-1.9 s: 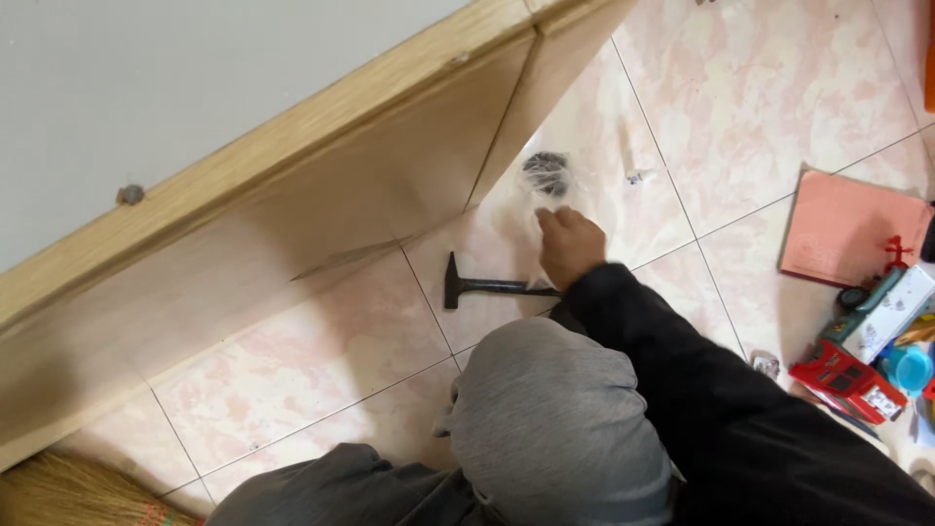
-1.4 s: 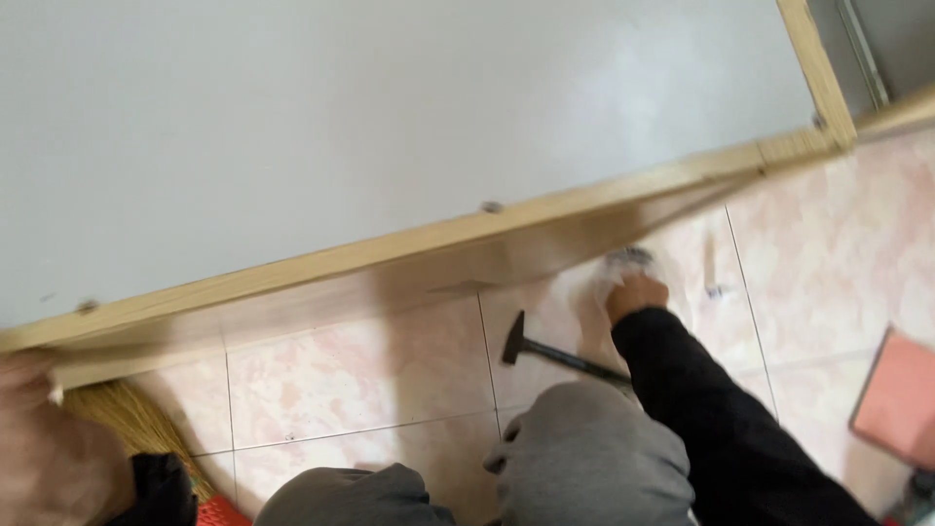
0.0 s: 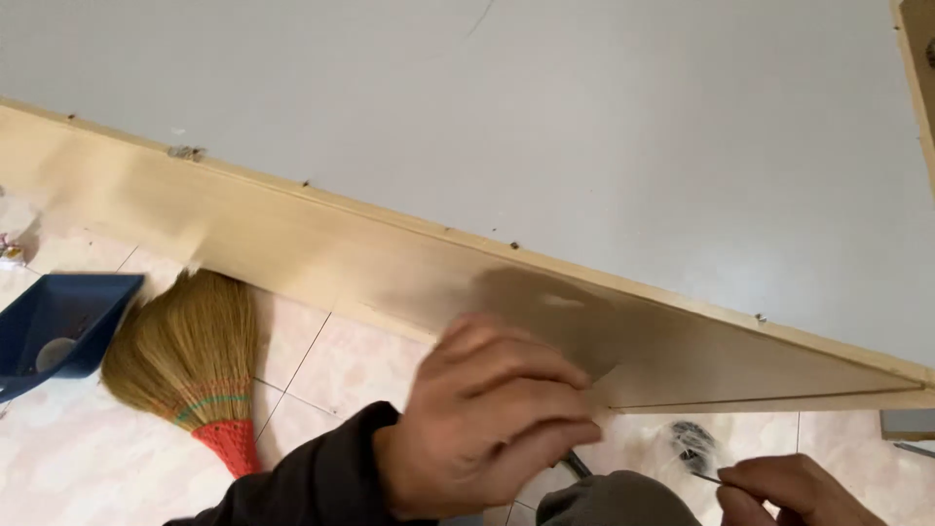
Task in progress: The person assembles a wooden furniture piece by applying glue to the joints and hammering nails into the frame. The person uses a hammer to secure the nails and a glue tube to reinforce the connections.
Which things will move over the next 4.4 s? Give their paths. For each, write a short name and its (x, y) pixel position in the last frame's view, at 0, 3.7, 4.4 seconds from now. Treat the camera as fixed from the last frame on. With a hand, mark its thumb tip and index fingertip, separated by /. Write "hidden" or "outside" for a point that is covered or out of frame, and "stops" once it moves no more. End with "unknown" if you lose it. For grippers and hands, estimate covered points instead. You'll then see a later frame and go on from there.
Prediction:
dark metal hammer: (576, 465) (740, 258) (697, 223)
small dark nail: (707, 478) (509, 221) (500, 219)
left hand: (602, 424)/(588, 405) (507, 230)/(479, 192) (500, 225)/(463, 190)
right hand: (727, 487)/(717, 480) (742, 372)/(772, 282) (697, 320)/(715, 244)

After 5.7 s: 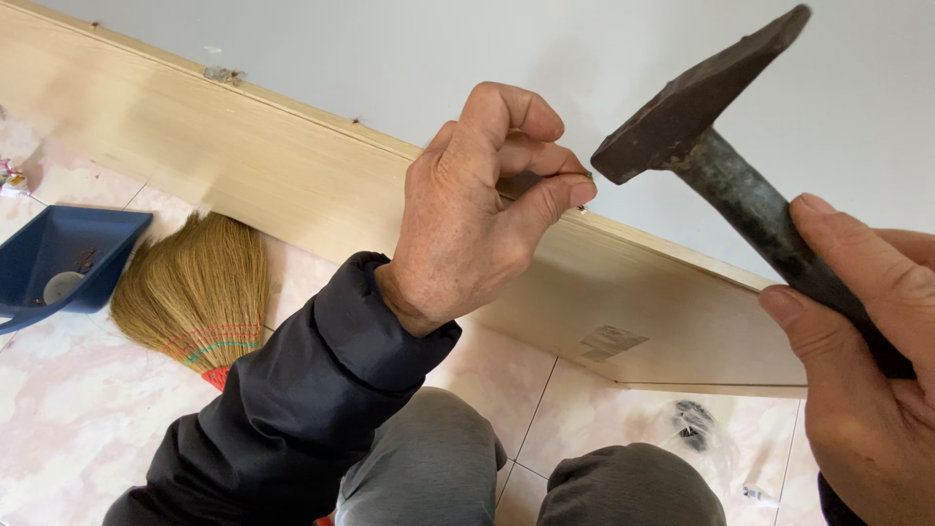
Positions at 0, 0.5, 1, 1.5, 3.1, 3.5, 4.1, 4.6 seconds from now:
dark metal hammer: (735, 194) (733, 194) (742, 197) (751, 200) (796, 189) (776, 188) (770, 195) (765, 200)
small dark nail: (587, 180) (589, 181) (604, 185) (607, 194) (609, 195) (609, 195) (608, 194) (612, 188)
left hand: (584, 188)/(541, 142) (587, 186)/(543, 144) (597, 196)/(555, 144) (606, 203)/(556, 156) (577, 190)/(569, 131) (579, 201)/(570, 133) (599, 205)/(576, 146) (607, 198)/(575, 146)

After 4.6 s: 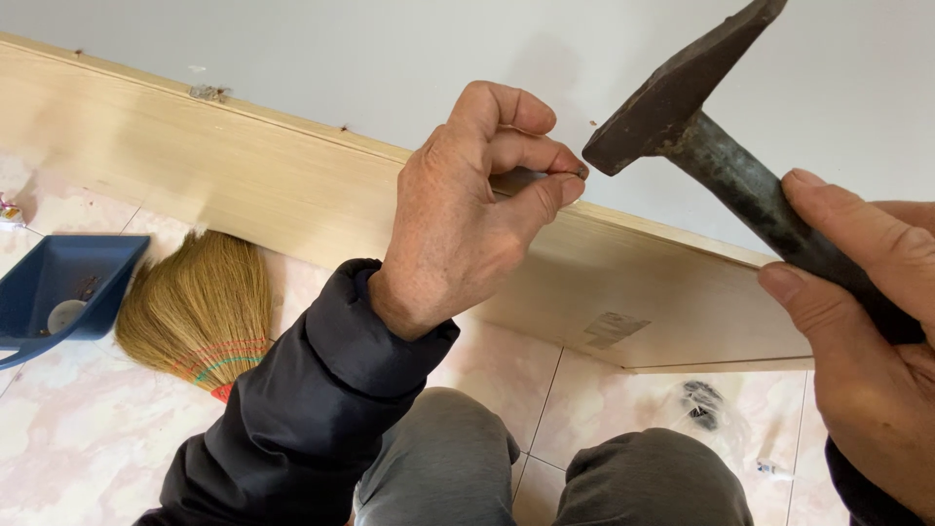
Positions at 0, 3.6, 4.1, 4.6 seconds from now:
dark metal hammer: (730, 175) (710, 207) (713, 192) (696, 203)
small dark nail: (580, 175) (567, 191) stops
left hand: (575, 186)/(541, 138) (546, 196)/(530, 183) stops
right hand: (780, 270)/(808, 181) (749, 299)/(794, 223) (739, 280)/(767, 212) (726, 294)/(757, 228)

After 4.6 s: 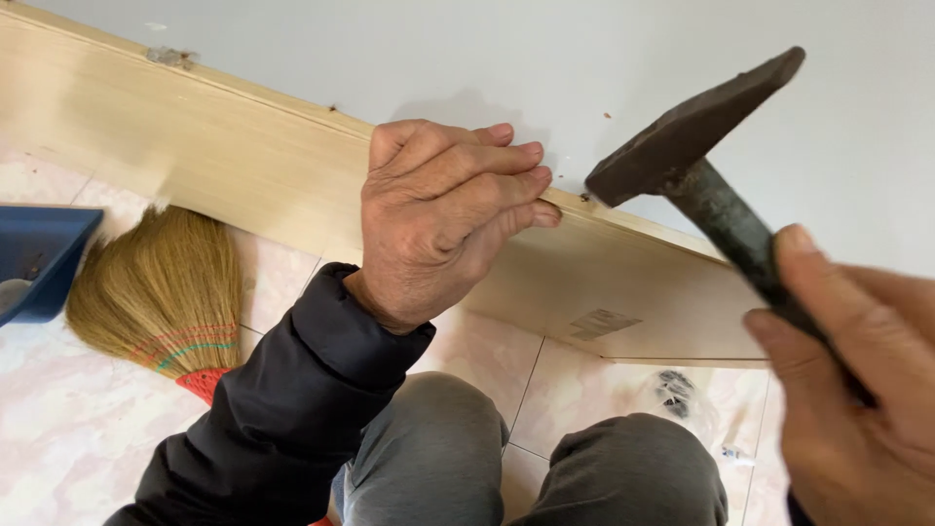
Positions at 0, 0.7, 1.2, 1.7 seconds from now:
dark metal hammer: (720, 215) (876, 182) hidden hidden
left hand: (562, 201)/(548, 185) (563, 203)/(550, 192) (558, 198)/(542, 199) (559, 200)/(536, 207)
right hand: (745, 313)/(787, 246) (835, 315)/(842, 306) unknown

